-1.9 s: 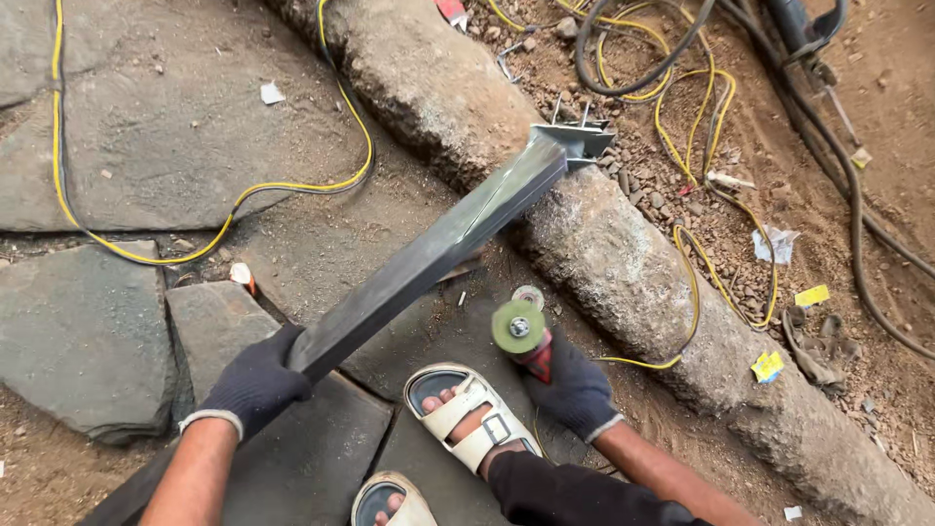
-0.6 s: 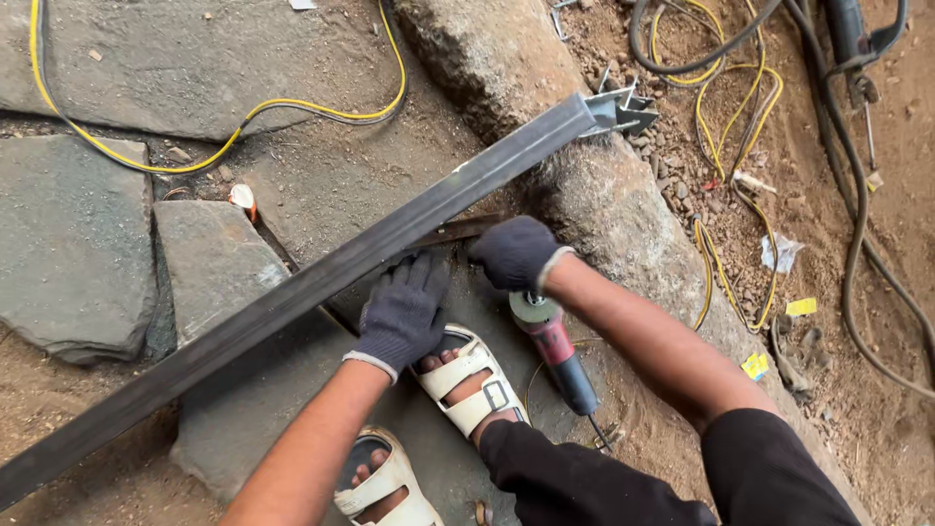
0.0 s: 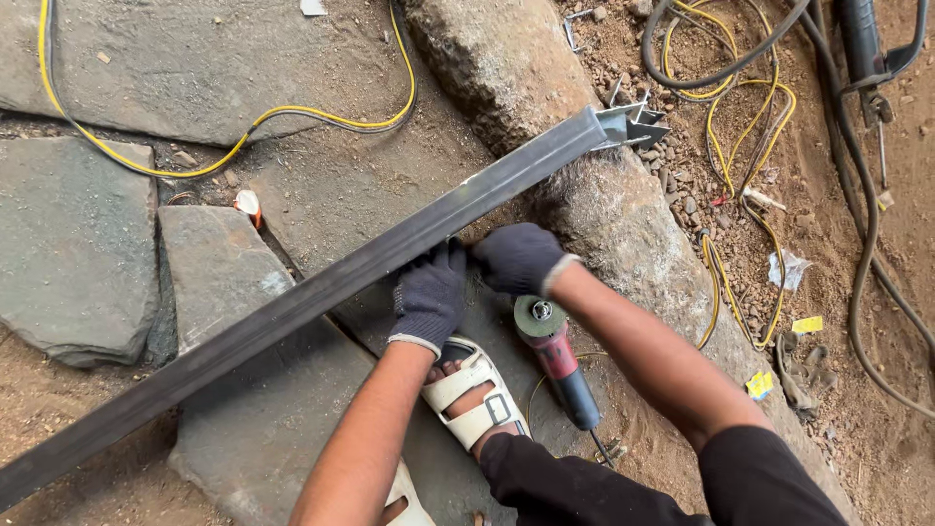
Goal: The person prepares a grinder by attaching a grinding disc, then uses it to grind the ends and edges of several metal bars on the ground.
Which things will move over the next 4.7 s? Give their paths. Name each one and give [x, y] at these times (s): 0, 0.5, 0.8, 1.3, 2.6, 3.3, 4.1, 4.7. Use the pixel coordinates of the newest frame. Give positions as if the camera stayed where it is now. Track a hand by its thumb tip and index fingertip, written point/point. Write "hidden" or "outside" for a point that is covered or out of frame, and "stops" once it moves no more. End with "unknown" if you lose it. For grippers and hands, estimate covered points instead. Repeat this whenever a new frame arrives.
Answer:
long square steel tube: [304, 301] [304, 301] [304, 301] [304, 301] [360, 281] [380, 249] [382, 254] [360, 289]
rusty angle iron strip: [452, 267] [460, 293] [457, 307] [434, 313] [464, 199] [481, 230] [489, 238] [466, 247]
left hand: [453, 274]/[451, 243] [445, 289]/[441, 279] [442, 307]/[440, 294] [426, 324]/[422, 305] [462, 174]/[463, 209] [493, 223]/[472, 233] [497, 230]/[473, 237] [481, 254]/[461, 233]
right hand: [492, 269]/[488, 259] [544, 257]/[538, 234] [545, 265]/[537, 246] [487, 269]/[482, 260] [486, 252]/[502, 231] [504, 273]/[515, 256] [506, 280]/[516, 269] [482, 302]/[495, 289]

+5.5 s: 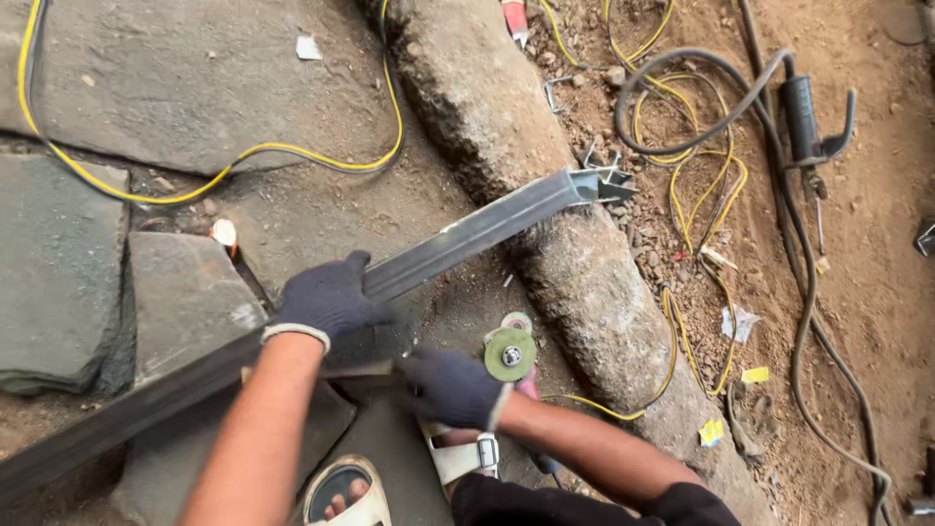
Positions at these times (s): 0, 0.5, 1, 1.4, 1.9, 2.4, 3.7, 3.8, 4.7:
long square steel tube: [285, 333] [314, 332] [316, 331] [319, 331] [326, 332] [325, 332] [312, 332] stops
rusty angle iron strip: [351, 371] hidden hidden hidden hidden hidden hidden hidden [369, 268]
white marking chalk: hidden [480, 257] [476, 254] [476, 255] [484, 266] [482, 263] hidden hidden [456, 274]
left hand: [395, 311]/[360, 256] [404, 311]/[371, 267] [405, 312]/[371, 266] [404, 310]/[372, 265] [395, 303]/[375, 273] [399, 309]/[376, 273] [406, 305]/[375, 270] [406, 299]/[373, 268] [403, 290]/[365, 253]
right hand: [406, 398]/[406, 373] [486, 270]/[485, 256] [479, 267]/[481, 250] [480, 268]/[482, 251] [488, 276]/[492, 261] [486, 277]/[490, 262] [518, 290]/[519, 272] [522, 293]/[522, 275] [472, 287]/[485, 266]

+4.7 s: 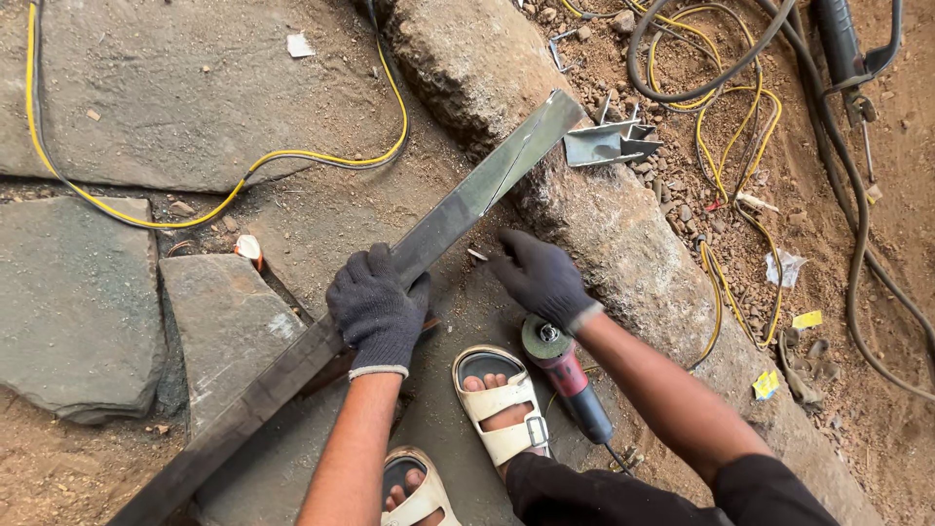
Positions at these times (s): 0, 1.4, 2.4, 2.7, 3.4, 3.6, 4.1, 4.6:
long square steel tube: [339, 327] [330, 330] [346, 329] [311, 331] [308, 346] [301, 347] [318, 341] [317, 330]
rusty angle iron strip: [365, 355] [365, 355] [365, 355] [365, 355] [381, 348] [388, 351] [420, 367] [517, 241]
left hand: [426, 279]/[381, 246] [431, 285]/[376, 245] [434, 290]/[381, 260] [427, 284]/[375, 251] [418, 302]/[383, 273] [419, 300]/[379, 274] [433, 304]/[375, 276] [429, 299]/[377, 272]
right hand: [497, 266]/[506, 242] [502, 298]/[503, 272] [480, 272]/[487, 258] [480, 274]/[482, 265] [451, 353]/[428, 334] [425, 354]/[430, 347] [498, 389]/[493, 364] [564, 290]/[564, 285]

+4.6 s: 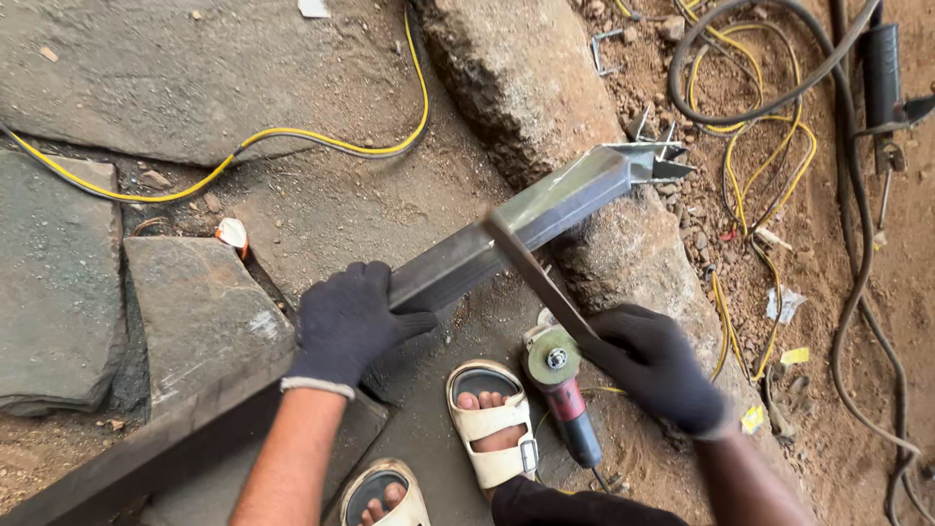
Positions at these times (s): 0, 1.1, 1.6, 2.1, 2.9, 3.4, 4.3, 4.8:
long square steel tube: [314, 348] [341, 335] [356, 339] [361, 340] [361, 342] [363, 341] [348, 324] [346, 324]
rusty angle iron strip: [544, 286] [449, 214] [453, 223] [459, 226] [465, 234] [468, 232] [500, 194] [504, 198]
left hand: [437, 326]/[383, 286] [484, 253]/[453, 262] [496, 271]/[455, 270] [504, 281]/[460, 265] [504, 286]/[460, 239] [505, 282]/[463, 245] [487, 247]/[454, 253] [485, 246]/[455, 249]
right hand: [584, 343]/[584, 336] [498, 315]/[506, 310] [506, 323]/[507, 308] [507, 326]/[508, 313] [508, 324]/[512, 314] [508, 323]/[511, 311] [502, 310]/[505, 292] [502, 311]/[503, 293]

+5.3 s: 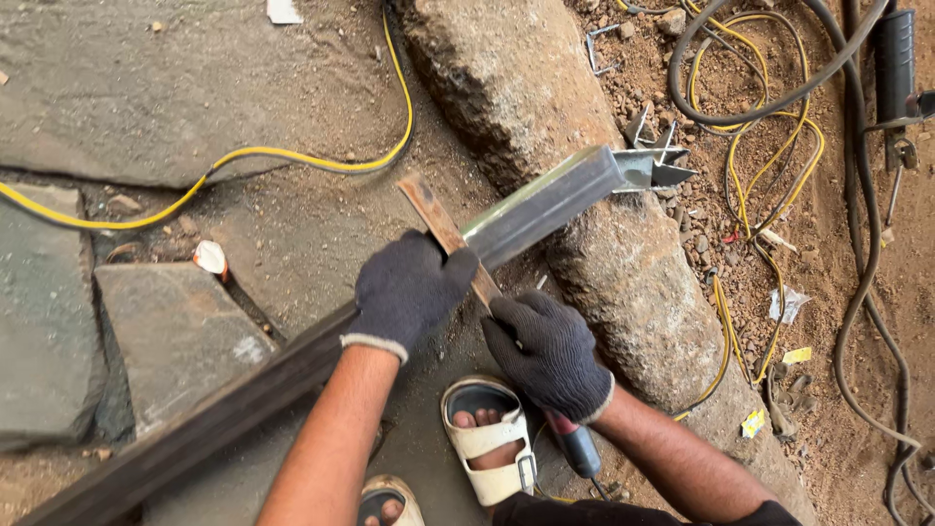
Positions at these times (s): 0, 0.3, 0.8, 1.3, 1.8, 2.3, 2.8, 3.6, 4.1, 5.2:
long square steel tube: [329, 343] [343, 339] [359, 328] [355, 330] [344, 338] [361, 342] [358, 341] [360, 349] [359, 348] [335, 325]
rusty angle iron strip: [459, 253] [461, 261] [466, 265] [465, 270] [468, 284] [473, 298] [473, 306] [472, 308] [471, 305] [452, 256]
left hand: [468, 255]/[440, 264] [474, 263]/[446, 276] [477, 272]/[442, 278] [479, 276]/[446, 287] [471, 274]/[440, 288] [486, 292]/[453, 255] [489, 298]/[452, 249] [490, 305]/[456, 255] [490, 303]/[457, 253] [465, 256]/[428, 271]
right hand: [489, 327]/[490, 308] [489, 330]/[490, 311] [497, 336]/[496, 310] [494, 335]/[496, 312] [539, 255]/[532, 262] [547, 266]/[533, 264] [536, 281]/[526, 277] [483, 324]/[483, 292] [485, 325]/[482, 294] [471, 329]/[490, 265]

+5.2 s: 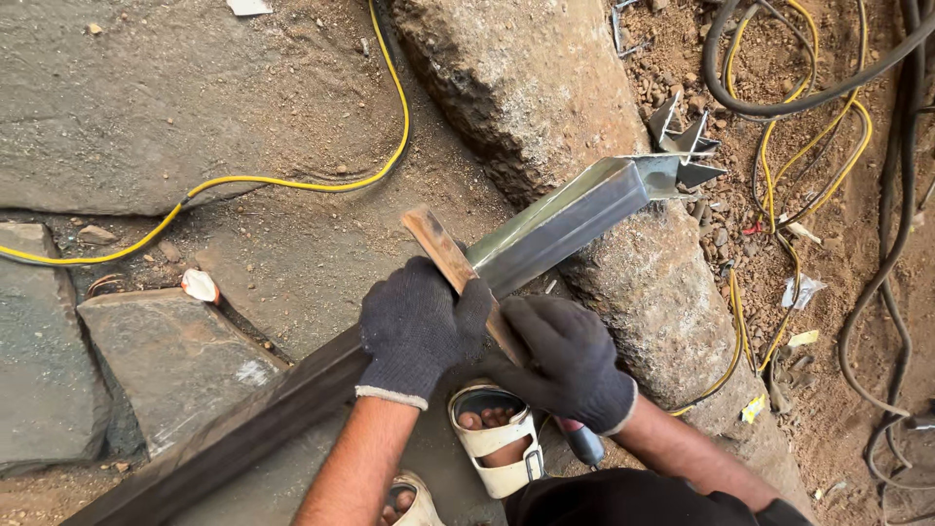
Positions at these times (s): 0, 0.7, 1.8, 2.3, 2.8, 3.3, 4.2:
long square steel tube: [346, 359] [347, 361] [330, 373] [309, 373] [311, 364] stops
rusty angle iron strip: [467, 285] [466, 279] [460, 270] [459, 274] [462, 262] [465, 268] [467, 272]
white marking chalk: hidden hidden hidden hidden hidden [534, 285] [506, 241]
left hand: [481, 283]/[441, 292] [485, 285]/[442, 291] [482, 280]/[452, 277] [443, 216]/[422, 209] [442, 206]/[415, 202] stops
right hand: [488, 370]/[510, 304] [486, 349]/[492, 300] [482, 341]/[489, 305] [471, 338]/[479, 299] [484, 343]/[497, 300] [536, 298]/[532, 267] [512, 272]/[497, 232]

